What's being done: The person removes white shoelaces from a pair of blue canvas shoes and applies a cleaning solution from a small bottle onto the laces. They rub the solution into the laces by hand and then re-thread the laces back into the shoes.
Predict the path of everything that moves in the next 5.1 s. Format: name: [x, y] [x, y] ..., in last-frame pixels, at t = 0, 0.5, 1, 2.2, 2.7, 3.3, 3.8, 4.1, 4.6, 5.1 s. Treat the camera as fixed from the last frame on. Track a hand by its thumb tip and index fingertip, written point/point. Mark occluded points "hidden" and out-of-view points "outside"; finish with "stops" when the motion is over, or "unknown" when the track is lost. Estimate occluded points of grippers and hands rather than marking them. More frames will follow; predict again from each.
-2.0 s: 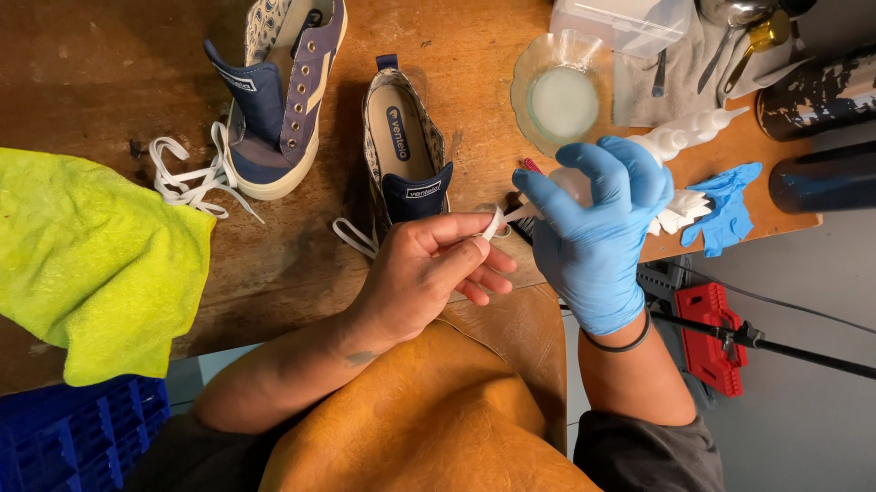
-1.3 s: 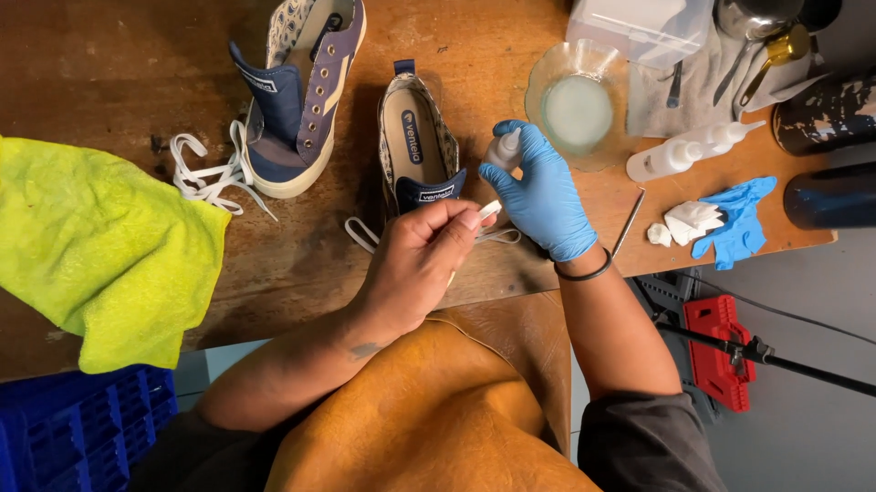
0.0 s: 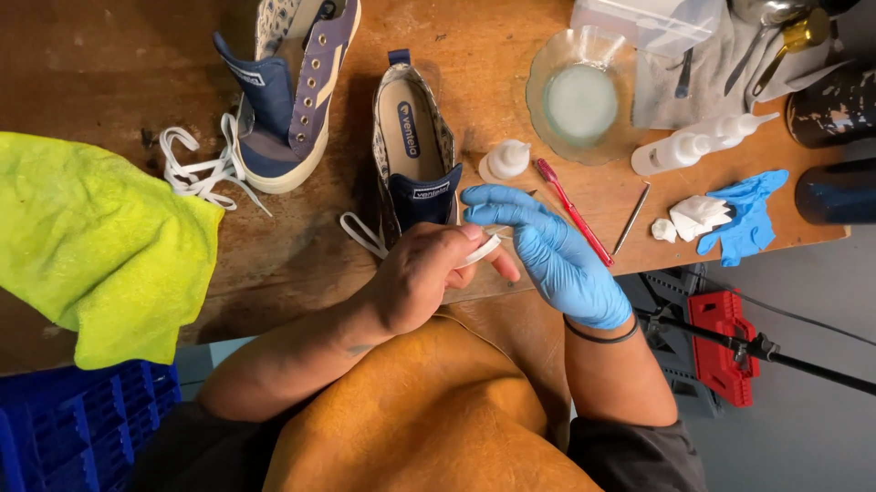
small translucent squeeze bottle: [505, 161] [505, 161] [505, 161] [505, 161] [505, 161] [500, 162] [532, 195] [537, 194] [557, 195] [560, 192]
white flat shoelace: [482, 250] [500, 257] [479, 263] [498, 266] [474, 233] [454, 208] [469, 217] [474, 219] [480, 218] [486, 214]
left hand: [471, 237]/[510, 274] [474, 261]/[492, 265] [451, 230]/[476, 269] [480, 286]/[497, 281] [468, 232]/[476, 244] [443, 220]/[462, 212] [461, 236]/[479, 216] [466, 238]/[483, 225] [474, 236]/[491, 225] [478, 231]/[494, 222]
right hand: [520, 232]/[468, 219] [530, 247]/[528, 255] [523, 245]/[520, 252] [519, 243]/[518, 246] [519, 170]/[548, 127] [484, 174]/[506, 131] [507, 196]/[498, 163] [523, 179]/[499, 167] [533, 169]/[509, 164] [548, 168]/[512, 165]

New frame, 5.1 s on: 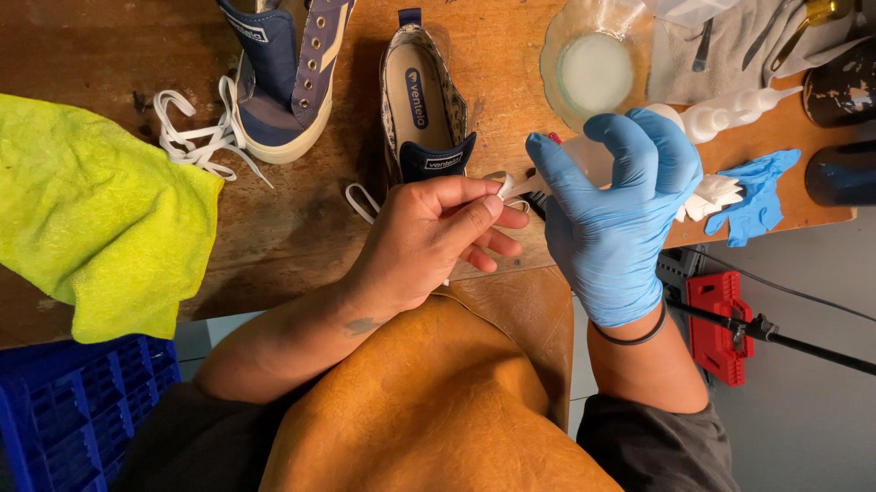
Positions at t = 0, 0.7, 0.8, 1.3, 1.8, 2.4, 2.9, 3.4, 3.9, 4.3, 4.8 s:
small translucent squeeze bottle: [591, 160] [598, 155] [597, 155] [591, 156] [511, 119] [504, 132] stops
white flat shoelace: [505, 186] [503, 187] [502, 188] [499, 190] [489, 197] [489, 200] [485, 218] [480, 228] [513, 255] [506, 234] [484, 192]
left hand: [497, 203]/[512, 195] [497, 203]/[513, 192] [495, 204]/[514, 194] [493, 205]/[509, 192] [478, 200]/[496, 198] [486, 214]/[502, 206] [472, 226]/[488, 227] [435, 226]/[445, 224] [483, 283]/[506, 269] [489, 259]/[504, 247] [478, 216]/[496, 190]
right hand: [572, 137]/[536, 132] [566, 139]/[535, 134] [555, 138]/[532, 138] [568, 135]/[529, 133] [488, 127]/[507, 86] [514, 154]/[541, 81] [507, 219]/[500, 218] [552, 240]/[552, 227] [546, 238]/[548, 229] [520, 208]/[524, 206] [487, 138]/[520, 88]

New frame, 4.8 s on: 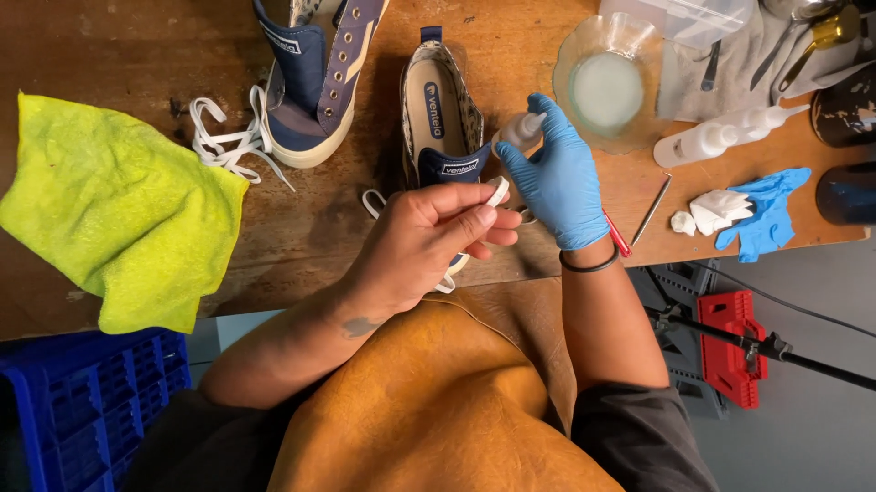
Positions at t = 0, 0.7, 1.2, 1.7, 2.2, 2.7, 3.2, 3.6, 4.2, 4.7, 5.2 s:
small translucent squeeze bottle: [519, 134] [565, 165] [595, 173] [596, 179] [592, 178] [593, 177] [529, 139] [519, 140] stops
white flat shoelace: [498, 193] [499, 195] [512, 206] [503, 210] [500, 210] [502, 209] [501, 207] [501, 199] [499, 221] [510, 235] [527, 252]
left hand: [492, 214]/[510, 192] [498, 211]/[511, 199] [510, 220]/[522, 218] [502, 224]/[513, 224] [498, 225]/[510, 223] [499, 224]/[511, 222] [491, 208]/[509, 209] [495, 213]/[509, 207] [491, 233]/[500, 229] [484, 242]/[499, 234] [501, 264]/[523, 248]
right hand: [501, 146]/[534, 99] [539, 166]/[518, 142] [580, 161]/[539, 150] [559, 154]/[531, 160] [560, 162]/[525, 163] [563, 165]/[524, 164] [509, 150]/[530, 110] [506, 148]/[527, 108] [505, 223]/[494, 213] [557, 229]/[556, 225] [554, 231]/[555, 228]

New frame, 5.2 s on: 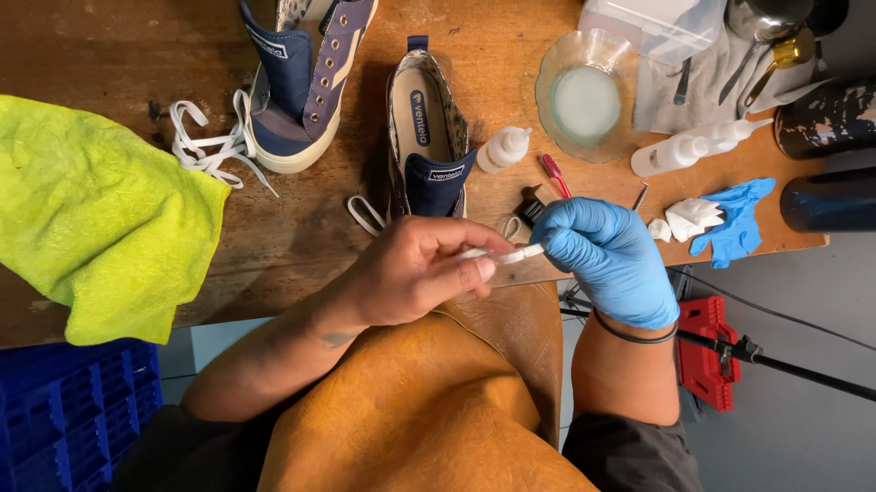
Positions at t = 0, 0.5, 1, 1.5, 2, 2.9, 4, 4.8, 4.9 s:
small translucent squeeze bottle: [502, 150] [502, 150] [502, 150] [528, 169] [557, 175] [599, 182] [610, 185] [608, 194] [608, 192]
white flat shoelace: [513, 256] [511, 243] [494, 214] [485, 201] [488, 206] [493, 213] [495, 220] stops
left hand: [489, 267]/[510, 252] [504, 255]/[517, 268] [489, 237]/[509, 222] [480, 217]/[499, 205] [484, 222]/[504, 214] [495, 220]/[500, 243] [497, 228]/[501, 252] stops
right hand: [539, 236]/[540, 233] [527, 229]/[530, 224] [499, 165]/[526, 117] [506, 180]/[505, 139] [532, 175]/[502, 161] [542, 176]/[512, 179] [560, 192]/[518, 185] [545, 181]/[516, 194] [556, 185]/[519, 193]

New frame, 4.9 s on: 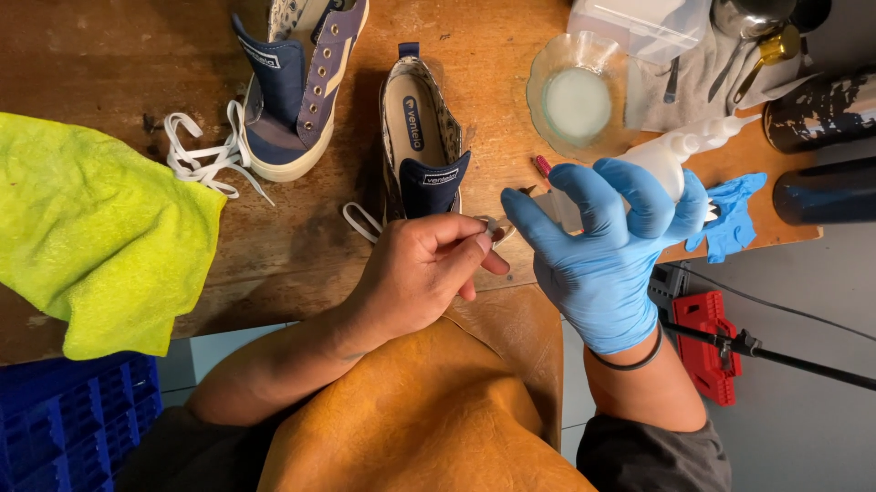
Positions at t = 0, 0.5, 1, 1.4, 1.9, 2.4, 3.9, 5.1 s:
small translucent squeeze bottle: [600, 194] [602, 195] [608, 196] [610, 193] [612, 199] [609, 199] [502, 138] [496, 149]
white flat shoelace: [490, 228] [489, 227] [495, 226] [496, 228] [498, 227] [497, 226] [470, 206] [521, 212]
left hand: [491, 237]/[496, 262] [488, 238]/[495, 257] [493, 235]/[502, 258] [499, 235]/[503, 257] [500, 236]/[506, 256] [498, 234]/[505, 256] [462, 218]/[485, 219] [467, 234]/[477, 246]
right hand: [548, 188]/[512, 197] [541, 184]/[513, 197] [544, 185]/[516, 201] [554, 183]/[519, 197] [556, 190]/[518, 202] [542, 188]/[514, 203] [483, 143]/[507, 109] [548, 180]/[555, 169]

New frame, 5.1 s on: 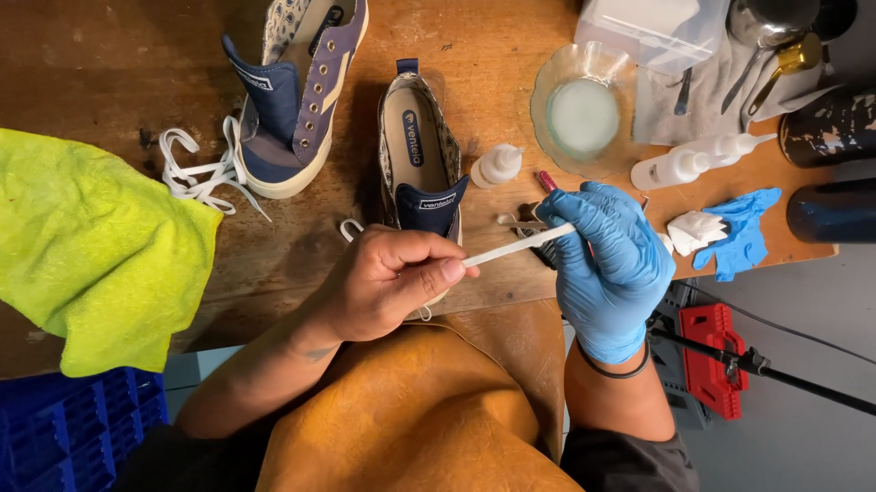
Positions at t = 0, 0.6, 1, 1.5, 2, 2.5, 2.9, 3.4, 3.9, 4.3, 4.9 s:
small translucent squeeze bottle: [495, 167] [495, 167] [495, 167] [495, 167] [495, 167] [495, 167] [495, 167] [495, 167] [495, 167] [497, 169] [571, 211]
white flat shoelace: [516, 246] [478, 237] [498, 270] [494, 258] [443, 247] [547, 282] [559, 278] [519, 264] [482, 251] [476, 224] [492, 234]
left hand: [459, 269]/[470, 280] [343, 256]/[350, 279] [397, 292]/[418, 285] [429, 276]/[441, 297] [255, 263]/[276, 267] [478, 331]/[493, 307] [520, 332]/[552, 314] [494, 319]/[540, 290] [475, 276]/[507, 253] [473, 251]/[499, 232] [484, 262]/[514, 239]
right hand: [546, 211]/[552, 201] [593, 198]/[598, 193] [576, 220]/[579, 216] [551, 226]/[555, 220] [614, 213]/[607, 220] [609, 241]/[607, 241] [592, 222]/[590, 219] [519, 207]/[523, 195] [550, 198]/[547, 154] [482, 184]/[511, 131] [558, 205]/[526, 191]

